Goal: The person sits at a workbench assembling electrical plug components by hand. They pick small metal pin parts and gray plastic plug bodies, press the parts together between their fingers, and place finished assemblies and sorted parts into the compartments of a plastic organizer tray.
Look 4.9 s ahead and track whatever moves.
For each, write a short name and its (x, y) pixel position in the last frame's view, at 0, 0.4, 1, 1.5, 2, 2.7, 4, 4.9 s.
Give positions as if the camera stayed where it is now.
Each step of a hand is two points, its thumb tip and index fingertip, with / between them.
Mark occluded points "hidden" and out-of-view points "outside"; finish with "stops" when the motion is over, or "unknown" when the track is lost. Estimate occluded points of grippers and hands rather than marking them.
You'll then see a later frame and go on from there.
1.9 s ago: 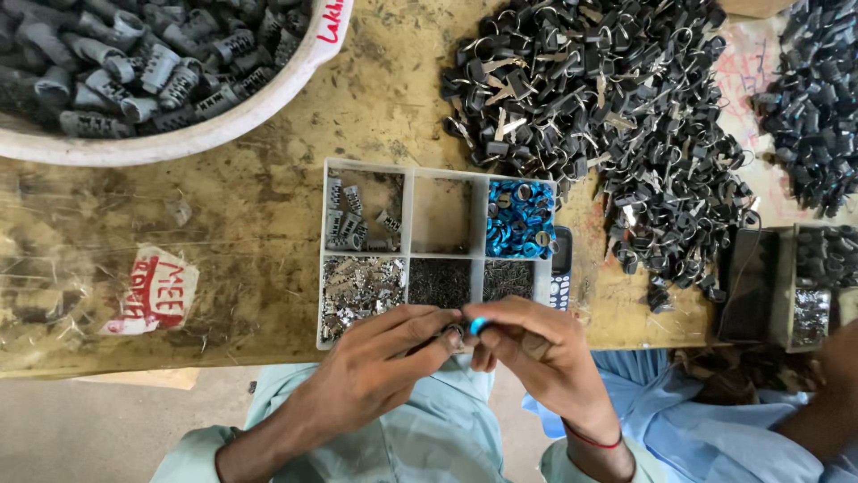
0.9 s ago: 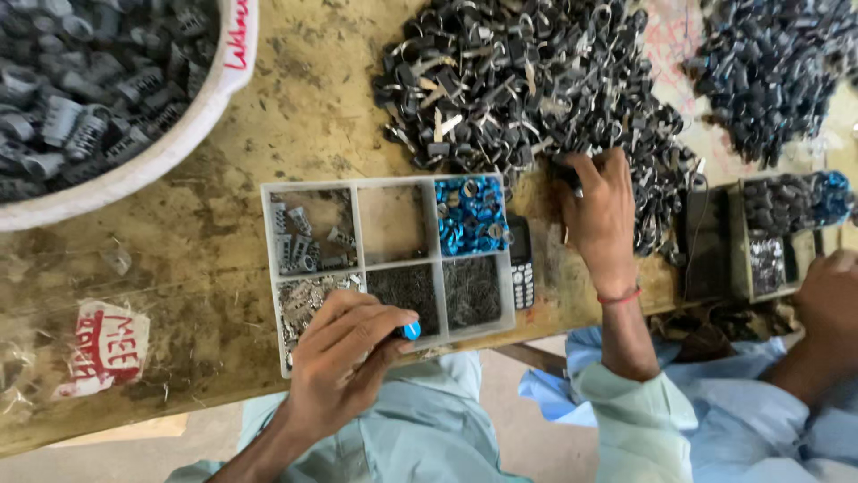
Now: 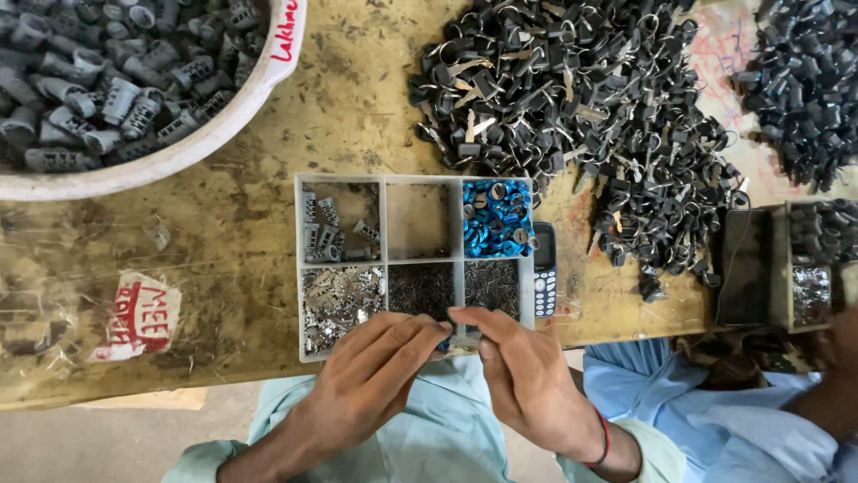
gray slotted lock cylinder: (551, 298) (610, 284) (576, 239) stops
shiny blue cap: (444, 345) (618, 280) (581, 253) stops
pair of black-headed keys on a ring: (468, 335) (638, 295) (587, 278) stops
small silver metal plate: hidden hidden hidden hidden (415, 317) (431, 331) (435, 336) (419, 356)
left hand: (420, 361)/(435, 324) (408, 354)/(410, 307) (336, 343)/(329, 333) (375, 326)/(374, 310) (411, 321)/(413, 307) (420, 333)/(424, 315) (433, 333)/(435, 329) (413, 365)/(412, 351)
right hand: (489, 347)/(477, 312) (573, 294)/(594, 248) (420, 320)/(423, 309) (420, 309)/(417, 289) (447, 303)/(445, 300) (444, 331)/(454, 315) (454, 333)/(465, 320) (439, 360)/(430, 353)

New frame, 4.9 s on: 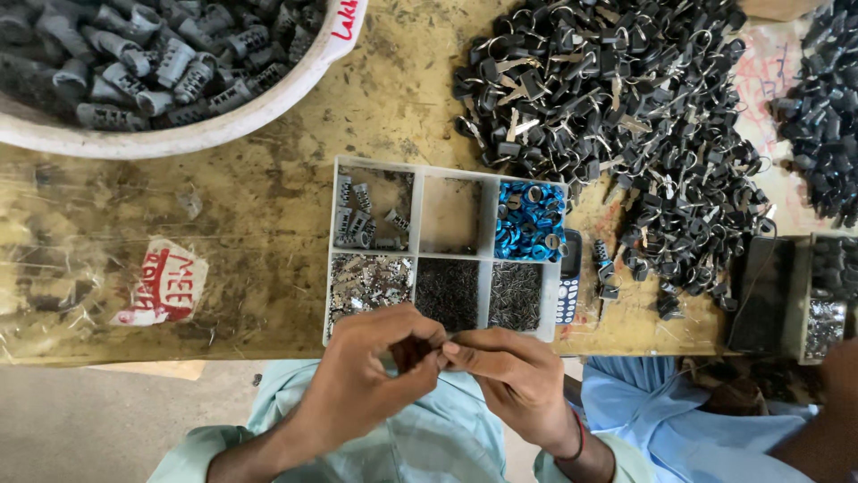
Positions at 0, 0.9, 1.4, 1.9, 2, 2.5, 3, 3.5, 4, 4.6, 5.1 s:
gray slotted lock cylinder: (601, 251) (601, 251) (601, 251) (601, 251) (601, 251) (601, 251) (601, 251) (601, 251) (601, 251) (601, 251) (604, 268)
shiny blue cap: (605, 266) (605, 266) (605, 266) (605, 266) (605, 266) (605, 266) (605, 266) (605, 266) (605, 266) (605, 266) (604, 283)
pair of black-headed keys on a ring: (609, 291) (609, 291) (609, 291) (609, 291) (609, 291) (609, 291) (609, 291) (609, 291) (609, 291) (609, 291) (617, 308)
gray slotted lock cylinder: hidden (424, 290) (454, 323) (447, 343) (450, 346) (444, 341) (449, 340) (455, 338) (460, 337) (455, 336) (451, 335)
shiny blue cap: hidden hidden hidden hidden hidden hidden hidden (552, 236) (474, 339) (470, 361) (466, 334)
small silver metal plate: (442, 354) (408, 323) (439, 343) (437, 344) (439, 349) hidden hidden hidden hidden hidden hidden
left hand: (436, 362)/(436, 348) (402, 318)/(408, 319) (434, 341)/(427, 343) (435, 344)/(420, 349) (434, 352)/(419, 356) (431, 340)/(425, 337) (433, 335)/(433, 324) (431, 333)/(439, 327) (444, 371)/(452, 354) (459, 376)/(469, 347) (458, 345)/(467, 317)
right hand: (459, 359)/(454, 352) (433, 302)/(419, 254) (472, 341)/(445, 318) (469, 349)/(449, 324) (468, 349)/(451, 326) (474, 349)/(451, 321) (531, 229)/(540, 226) (552, 212)/(555, 215) (487, 344)/(475, 325) (462, 361)/(472, 326) (605, 306)/(618, 303)

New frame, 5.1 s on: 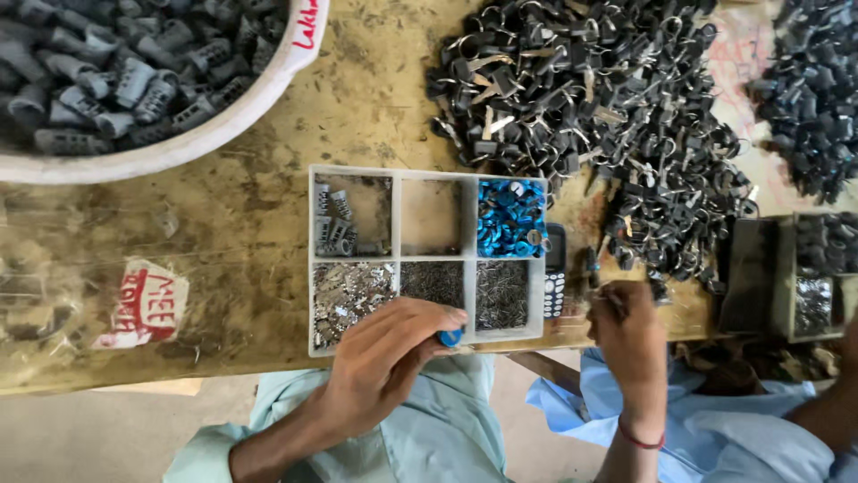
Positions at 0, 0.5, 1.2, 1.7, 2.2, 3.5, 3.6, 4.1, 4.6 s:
gray slotted lock cylinder: (591, 259) (542, 275) (445, 307) hidden hidden hidden hidden hidden hidden
shiny blue cap: (593, 274) (547, 289) (457, 319) hidden hidden hidden hidden hidden hidden
pair of black-headed keys on a ring: (606, 298) (641, 275) (486, 329) hidden hidden hidden hidden hidden hidden
left hand: (444, 346)/(450, 318) (445, 355)/(453, 333) (435, 355)/(440, 329) (418, 369)/(409, 375) (367, 319)/(364, 303) (449, 309)/(450, 294) (449, 308)/(452, 294) (448, 325)/(454, 315) (448, 321)/(452, 305)
right hand: (594, 297)/(607, 292) (653, 282)/(653, 259) (468, 348)/(499, 338) (520, 242)/(585, 198) (448, 302)/(439, 276) (467, 267)/(459, 259) (465, 262)/(458, 255) (453, 272)/(445, 263) (463, 273)/(456, 274)

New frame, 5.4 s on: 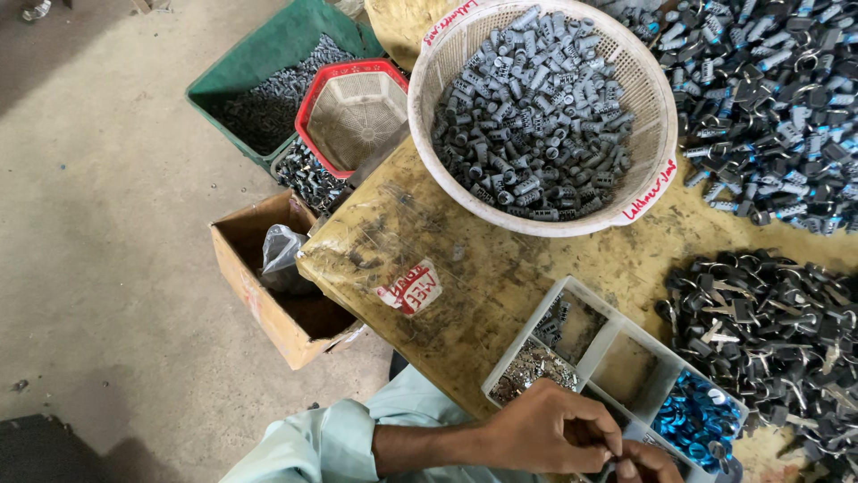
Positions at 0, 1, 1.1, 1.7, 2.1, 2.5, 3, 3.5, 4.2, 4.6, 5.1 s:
left hand: (601, 455)/(605, 450) (596, 443)/(604, 435) (598, 446)/(608, 439) (601, 448)/(608, 441) (618, 451)/(627, 450) (620, 462)/(627, 451) (603, 468)/(604, 465) (603, 471)/(599, 466) (600, 467)/(599, 466) (593, 461)/(597, 465) (574, 466)/(574, 463)
right hand: (612, 422)/(605, 412) (588, 456)/(608, 419) (587, 464)/(603, 424) (606, 425)/(618, 417) (627, 434)/(607, 429) (626, 429)/(622, 417) (607, 435)/(606, 412) (614, 450)/(621, 433) outside outside/(617, 479) (583, 481)/(596, 466)

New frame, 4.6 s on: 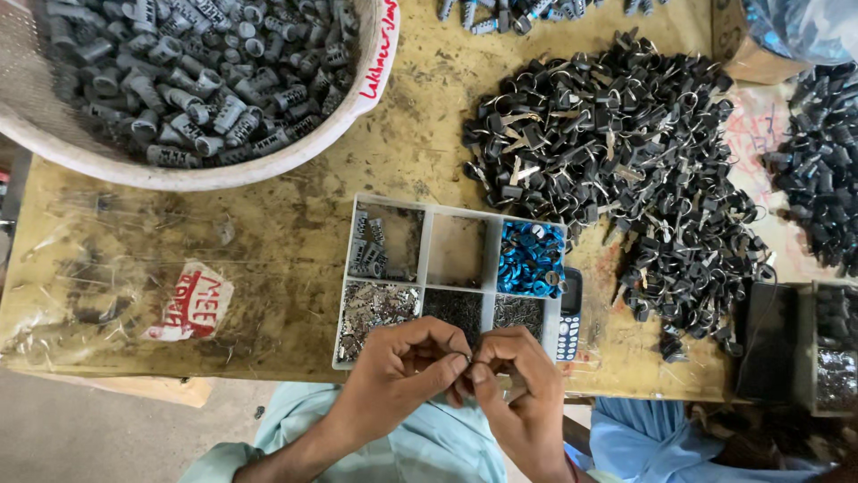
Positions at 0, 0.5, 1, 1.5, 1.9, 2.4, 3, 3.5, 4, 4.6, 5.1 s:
gray slotted lock cylinder: hidden hidden hidden hidden (394, 238) (465, 354) (463, 351) (468, 356) (473, 362) (456, 352) (442, 344)
shiny blue cap: hidden hidden hidden hidden hidden hidden hidden hidden (485, 358) (461, 382) (449, 344)
left hand: (457, 361)/(463, 360) (444, 374)/(445, 370) (431, 376)/(437, 374) (424, 384)/(425, 382) (424, 375)/(429, 372) (447, 358)/(442, 361) (459, 374)/(448, 348) (444, 366)/(450, 360) (445, 385)/(465, 369) (455, 388)/(471, 356) (446, 355)/(449, 330)
right hand: (480, 369)/(486, 357) (461, 375)/(459, 365) (448, 380)/(446, 363) (396, 257)/(398, 242) (405, 250)/(407, 233) (491, 358)/(467, 334) (478, 360)/(465, 332) (529, 262)/(536, 256) (496, 378)/(487, 352) (474, 380)/(478, 355) (614, 270)/(621, 259)

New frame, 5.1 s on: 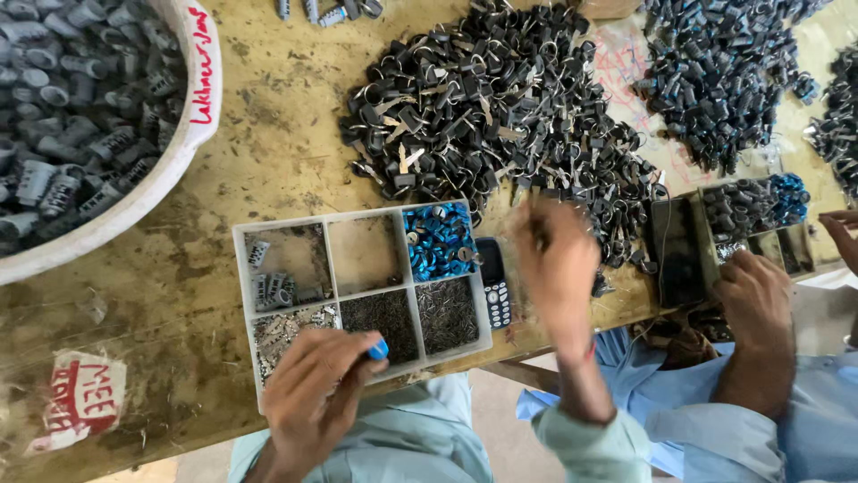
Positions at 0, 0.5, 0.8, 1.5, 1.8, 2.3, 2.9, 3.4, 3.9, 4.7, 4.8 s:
gray slotted lock cylinder: (366, 353) (389, 351) (419, 325) (492, 260) stops
shiny blue cap: (378, 349) (405, 345) (412, 361) (500, 271) stops
pair of black-headed keys on a ring: (540, 228) (571, 262) (440, 351) (516, 290) stops
small silver metal plate: hidden hidden hidden hidden hidden hidden (312, 328) (389, 359) (379, 366) (380, 355) (381, 357)
left hand: (379, 360)/(371, 336) (397, 358)/(397, 331) (398, 377)/(401, 346) (316, 364)/(317, 342) (305, 367)/(304, 355) (307, 369)/(294, 361) (306, 368)/(305, 335) (381, 368)/(383, 346) (366, 370)/(366, 343) (368, 362)/(380, 360) (371, 363)/(380, 358)
right hand: (525, 227)/(529, 215) (580, 238)/(573, 237) (452, 348)/(450, 331) (521, 283)/(518, 262) (386, 351)/(384, 338) (379, 339)/(381, 329) (404, 328)/(401, 331) (404, 353)/(394, 361) (393, 360)/(397, 350) (454, 320)/(458, 314) (454, 315)/(461, 308)

